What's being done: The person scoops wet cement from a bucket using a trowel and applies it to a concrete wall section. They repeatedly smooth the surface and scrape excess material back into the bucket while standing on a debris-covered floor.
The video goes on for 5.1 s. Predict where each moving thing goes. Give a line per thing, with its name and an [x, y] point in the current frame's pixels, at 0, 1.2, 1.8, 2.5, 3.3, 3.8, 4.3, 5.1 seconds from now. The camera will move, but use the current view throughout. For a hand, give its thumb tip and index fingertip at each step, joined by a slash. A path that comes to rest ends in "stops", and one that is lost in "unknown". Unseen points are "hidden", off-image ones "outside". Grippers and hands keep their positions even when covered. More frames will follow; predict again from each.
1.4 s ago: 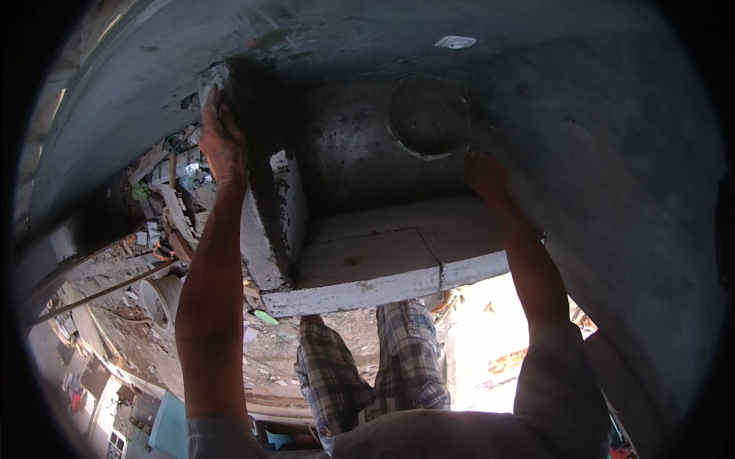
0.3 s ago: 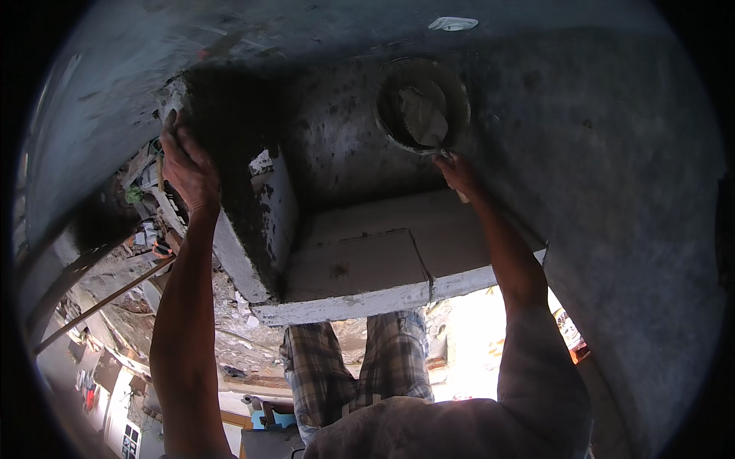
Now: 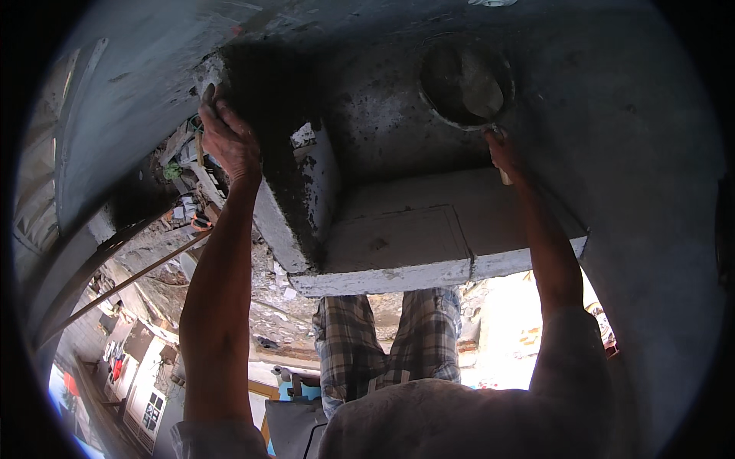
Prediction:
pointed steel trowel with wooden handle: [486, 106] [488, 104] [478, 110] [511, 134] [501, 97] [490, 114] [463, 119] [495, 100]
right hand: [483, 129]/[487, 138] [482, 136]/[493, 131] [484, 130]/[493, 143] [489, 161]/[498, 161] [514, 106]/[525, 108] [497, 126]/[506, 140] [468, 148]/[464, 157] [495, 117]/[500, 116]

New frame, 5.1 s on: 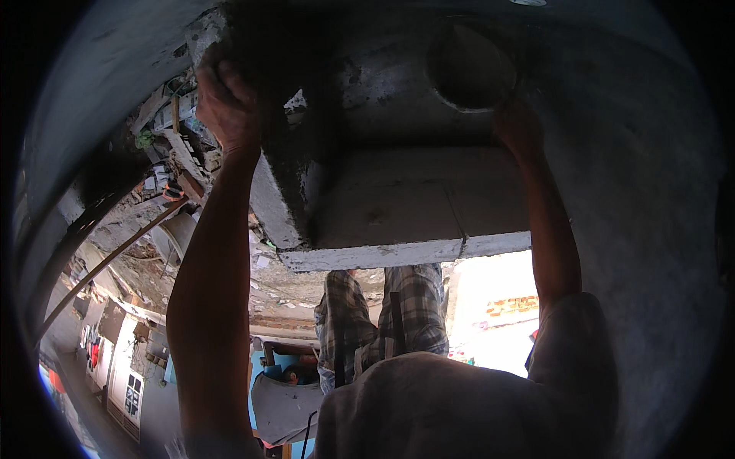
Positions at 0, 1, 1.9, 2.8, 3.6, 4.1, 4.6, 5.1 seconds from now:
pointed steel trowel with wooden handle: [496, 88] [449, 92] [500, 76] [488, 104] [482, 94] [466, 84] [480, 109] [356, 177]
right hand: [495, 105]/[499, 104] [453, 117]/[449, 133] [507, 93]/[512, 95] [492, 128]/[484, 138] [476, 130]/[480, 122] [476, 98]/[478, 103] [488, 136]/[483, 152] [390, 188]/[392, 184]

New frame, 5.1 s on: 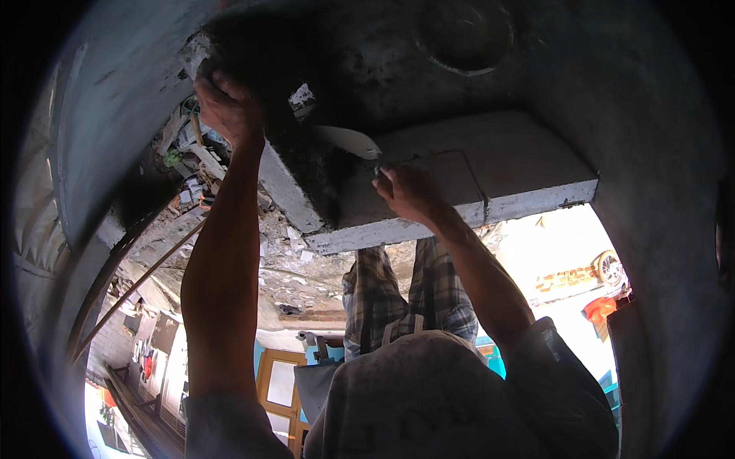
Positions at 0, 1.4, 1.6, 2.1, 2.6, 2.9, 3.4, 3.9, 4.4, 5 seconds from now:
pointed steel trowel with wooden handle: [364, 153] [486, 52] [416, 101] [394, 56] [376, 91] [372, 52] [390, 115] [403, 132] [515, 32] [476, 50]
right hand: [399, 157]/[402, 155] [490, 82]/[491, 80] [416, 122]/[420, 114] [395, 67]/[396, 58] [401, 99]/[398, 95] [385, 67]/[383, 63] [407, 122]/[404, 116] [425, 142]/[426, 130] [513, 58]/[519, 48] [482, 57]/[491, 59]

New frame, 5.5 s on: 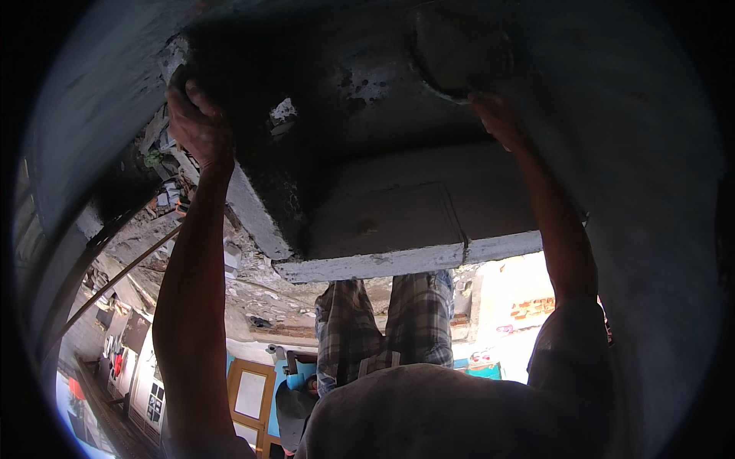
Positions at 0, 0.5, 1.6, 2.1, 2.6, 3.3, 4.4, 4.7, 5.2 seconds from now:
pointed steel trowel with wooden handle: [459, 80] [582, 174] [461, 72] [441, 101] [483, 209] [479, 70] [573, 183] [424, 189] [408, 128]
right hand: [470, 95]/[478, 111] [561, 214]/[569, 203] [466, 84]/[473, 94] [455, 132]/[461, 156] [447, 239]/[463, 227] [481, 83]/[485, 78] [539, 213]/[548, 202] [420, 236]/[430, 228] [415, 147]/[418, 140]

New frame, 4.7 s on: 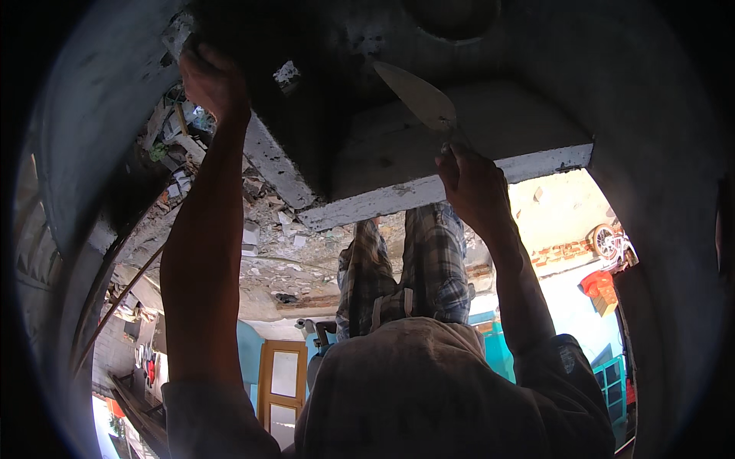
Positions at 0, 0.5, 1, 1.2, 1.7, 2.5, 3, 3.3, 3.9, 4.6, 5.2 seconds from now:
pointed steel trowel with wooden handle: [434, 117] [408, 74] [346, 26] [369, 56] [380, 95] [508, 12] [464, 24] [428, 20] [371, 104] [357, 116] [347, 120]
left hand: [209, 43]/[199, 38] [206, 42]/[198, 36] [206, 44]/[192, 40] [205, 49]/[185, 50] [204, 44]/[193, 40] [205, 45]/[195, 38] [204, 45]/[193, 39] [206, 44]/[195, 40] stops
right hand: [437, 160]/[445, 154] [419, 90]/[420, 84] [361, 42]/[357, 34] [384, 68]/[372, 58] [393, 99]/[386, 87] [500, 35]/[507, 30] [479, 34]/[483, 39] [448, 35]/[450, 38] [392, 112]/[396, 108] [358, 114]/[363, 121] [341, 120]/[349, 127]

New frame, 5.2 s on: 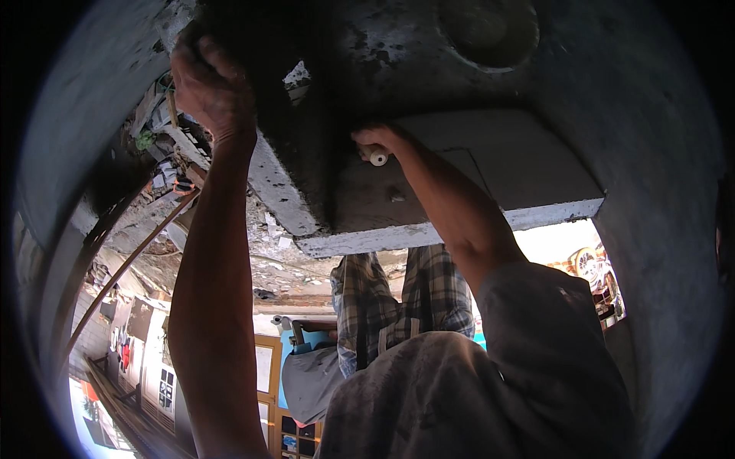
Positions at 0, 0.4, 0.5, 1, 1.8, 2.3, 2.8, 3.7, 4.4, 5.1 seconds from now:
pointed steel trowel with wooden handle: [354, 133] [354, 130] [357, 112] [411, 109] [480, 35] [514, 69] [383, 158] [406, 90] [373, 23] [409, 44]
right hand: [348, 132]/[355, 140] [361, 134]/[353, 135] [377, 125]/[364, 123] [421, 130]/[432, 113] [489, 44]/[496, 45] [526, 88]/[518, 96] [433, 178]/[441, 162] [416, 122]/[422, 116] [388, 42]/[382, 30] [420, 74]/[423, 62]

